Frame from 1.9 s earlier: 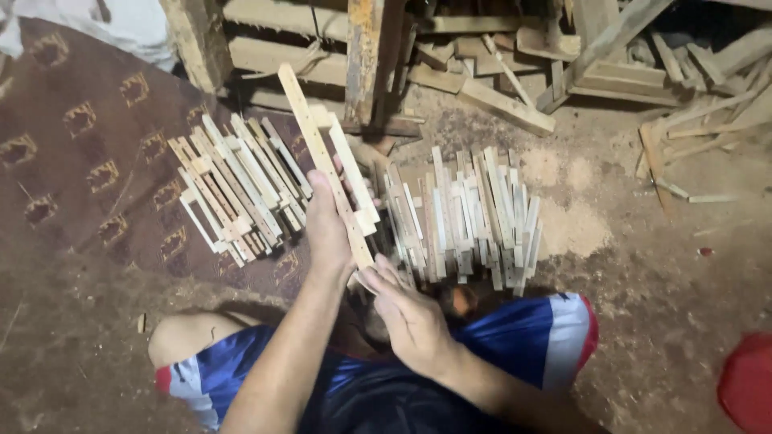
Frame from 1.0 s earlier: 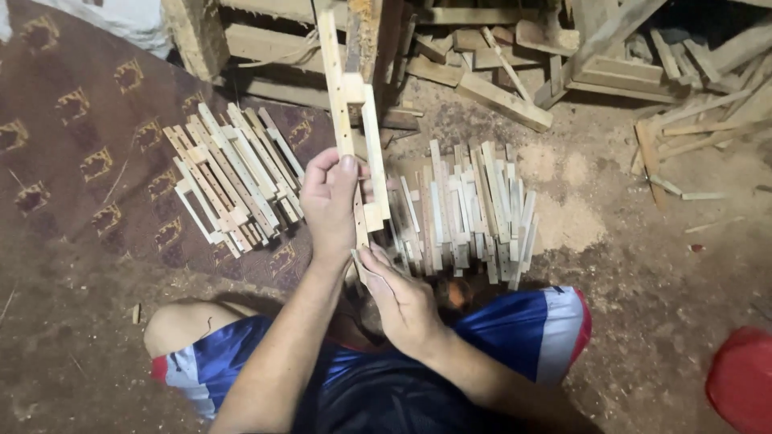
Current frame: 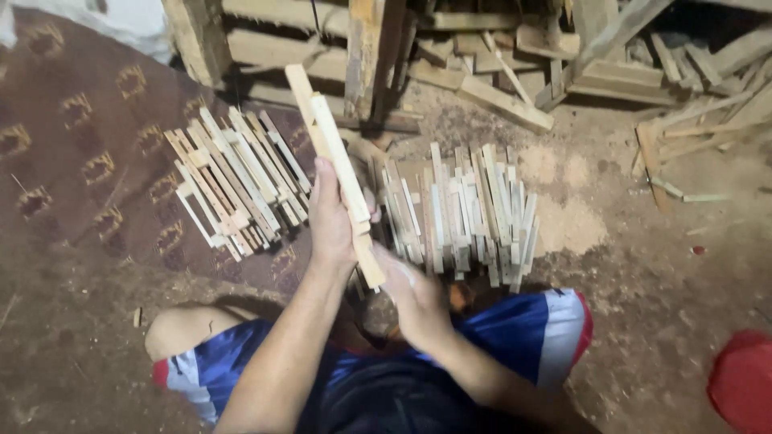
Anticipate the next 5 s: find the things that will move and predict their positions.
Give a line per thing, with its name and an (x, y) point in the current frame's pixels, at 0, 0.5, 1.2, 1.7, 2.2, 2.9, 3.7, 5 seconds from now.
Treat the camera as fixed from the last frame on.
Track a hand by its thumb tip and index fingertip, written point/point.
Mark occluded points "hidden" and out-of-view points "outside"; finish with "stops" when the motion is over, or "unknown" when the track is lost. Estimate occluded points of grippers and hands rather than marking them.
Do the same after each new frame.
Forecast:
wooden handle frame: (338, 175) (349, 174) (346, 178) (378, 212) (372, 199) (373, 200) (385, 209) (359, 198)
piece of sandpaper: (393, 268) (392, 269) (424, 251) (409, 216) (406, 239) (399, 242) hidden (391, 248)
left hand: (315, 160)/(344, 174) (333, 170)/(355, 168) (351, 175)/(348, 172) (375, 216)/(384, 190) (373, 200)/(374, 171) (374, 205)/(376, 176) (377, 203)/(383, 181) (349, 185)/(363, 179)
right hand: (383, 271)/(373, 253) (385, 252)/(381, 262) (429, 251)/(414, 250) (400, 221)/(399, 195) (400, 235)/(396, 208) (393, 242)/(391, 213) (400, 222)/(385, 212) (391, 255)/(382, 229)

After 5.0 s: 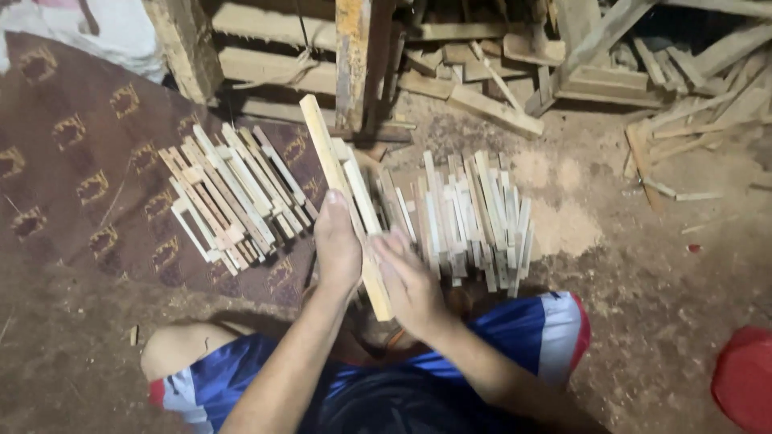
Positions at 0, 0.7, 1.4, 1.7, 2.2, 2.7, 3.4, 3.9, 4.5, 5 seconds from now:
wooden handle frame: (347, 205) (348, 218) (367, 225) (367, 223) (375, 225) (340, 218) (366, 212) (396, 232) (384, 227) (361, 213)
piece of sandpaper: (381, 253) (415, 248) (405, 225) (406, 222) (411, 207) (365, 282) (387, 244) (401, 192) (412, 202) (398, 217)
left hand: (336, 194)/(352, 186) (351, 193)/(352, 196) (388, 220)/(368, 186) (391, 219)/(363, 181) (384, 217)/(375, 192) (338, 189)/(329, 182) (364, 210)/(382, 211) (395, 237)/(393, 210) (400, 250)/(373, 214) (355, 213)/(373, 229)
right hand: (382, 260)/(371, 235) (422, 253)/(413, 237) (404, 215)/(392, 205) (407, 207)/(393, 199) (401, 210)/(391, 194) (374, 286)/(361, 267) (385, 243)/(378, 229) (401, 199)/(401, 170) (405, 201)/(391, 182) (408, 216)/(395, 195)

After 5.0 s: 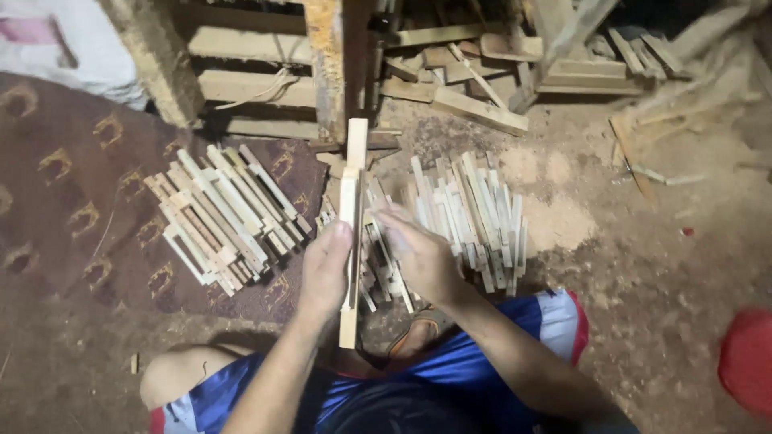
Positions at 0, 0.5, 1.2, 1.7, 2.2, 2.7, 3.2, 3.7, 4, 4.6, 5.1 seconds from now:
wooden handle frame: (352, 229) (367, 245) (349, 225) (332, 217) (335, 218) (338, 216) (367, 228) (386, 263) (387, 279) (368, 270) (371, 267)
piece of sandpaper: (388, 231) hidden hidden (360, 310) (362, 306) (374, 298) (388, 268) (407, 218) (413, 203) (415, 218) (400, 237)
left hand: (346, 229)/(365, 244) (351, 223)/(368, 250) (320, 199)/(349, 210) (307, 196)/(335, 215) (315, 206)/(342, 219) (302, 207)/(334, 207) (332, 217)/(360, 223) (367, 250)/(385, 269) (375, 258)/(386, 282) (400, 282)/(384, 283) (401, 279)/(381, 283)
right hand: (398, 230)/(384, 210) (391, 251)/(366, 240) (366, 299)/(354, 279) (376, 323)/(348, 295) (376, 322)/(355, 292) (374, 315)/(356, 287) (381, 277)/(374, 257) (401, 214)/(393, 188) (416, 213)/(398, 191) (425, 212)/(403, 203) (409, 230)/(386, 219)

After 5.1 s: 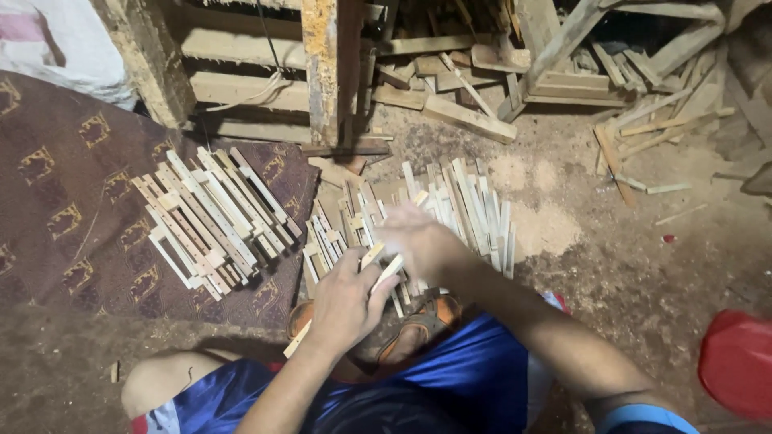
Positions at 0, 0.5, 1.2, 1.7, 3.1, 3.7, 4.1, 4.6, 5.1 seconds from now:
wooden handle frame: (364, 268) (373, 280) (365, 280) (363, 250) (337, 217) (280, 173) (240, 168) (384, 237) (372, 240)
piece of sandpaper: (393, 239) (401, 235) (393, 231) (386, 227) hidden (376, 210) (402, 247) (464, 131) (448, 108)
left hand: (394, 280)/(375, 284) (364, 249)/(382, 271) (356, 242)/(371, 251) (361, 222)/(363, 199) (335, 192)/(336, 171) (254, 154)/(273, 159) (228, 150)/(232, 157) (363, 266)/(382, 240) (356, 248)/(376, 253)
right hand: (402, 231)/(378, 221) (396, 234)/(378, 215) (383, 248)/(356, 233) (383, 230)/(355, 211) (389, 235)/(352, 220) (372, 214)/(358, 191) (403, 255)/(388, 232) (486, 124)/(473, 119) (441, 114)/(430, 95)

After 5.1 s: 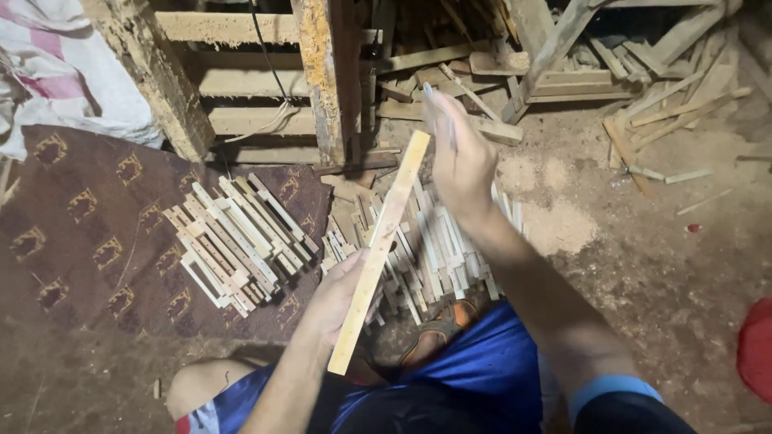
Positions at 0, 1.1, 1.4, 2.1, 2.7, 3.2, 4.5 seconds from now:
wooden handle frame: (380, 247) (378, 251) (376, 232) (377, 227) (364, 204) (367, 204) (372, 277)
piece of sandpaper: (437, 118) (411, 192) (392, 252) (400, 212) hidden hidden (401, 181)
left hand: (365, 256)/(384, 259) (359, 253)/(362, 227) (343, 224)/(367, 251) (350, 219)/(360, 238) (336, 211)/(353, 225) (352, 224)/(367, 232) (373, 309)/(389, 284)
right hand: (430, 125)/(419, 108) (420, 188)/(392, 165) (408, 238)/(370, 226) (414, 224)/(381, 209) (381, 288)/(354, 284) (358, 297)/(340, 290) (405, 203)/(384, 195)

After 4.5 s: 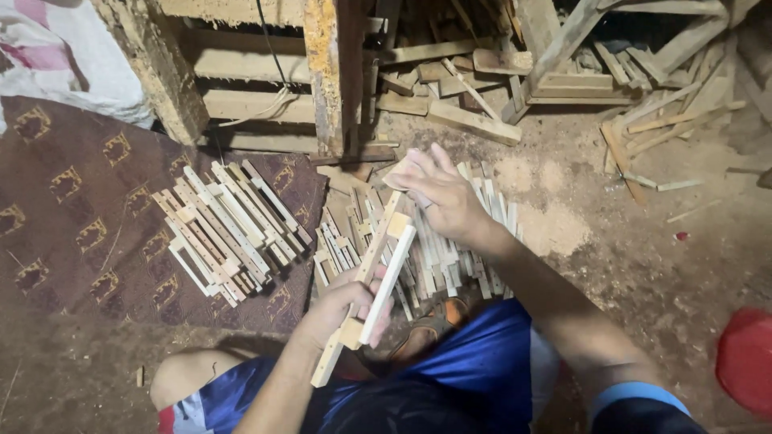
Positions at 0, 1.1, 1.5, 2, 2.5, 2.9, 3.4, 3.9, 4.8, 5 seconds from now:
wooden handle frame: (372, 271) (370, 223) (379, 227) (363, 200) (352, 185) (308, 176) (311, 176) (310, 183) (359, 216) (355, 218)
piece of sandpaper: (405, 176) (389, 203) (407, 211) (382, 242) (381, 226) (391, 275) (373, 295) (372, 311) (387, 223) (382, 265)
left hand: (372, 303)/(388, 279) (365, 232)/(369, 219) (370, 243)/(369, 206) (356, 214)/(351, 176) (354, 204)/(350, 168) (292, 189)/(331, 175) (288, 189)/(329, 175) (297, 176)/(311, 157) (356, 211)/(366, 196) (355, 212)/(366, 197)
right hand: (409, 198)/(387, 189) (394, 209)/(383, 190) (398, 202)/(385, 213) (385, 225)/(374, 226) (381, 216)/(374, 208) (382, 279)/(375, 254) (368, 296)/(358, 265) (373, 295)/(365, 282) (397, 221)/(366, 211) (394, 237)/(360, 225)

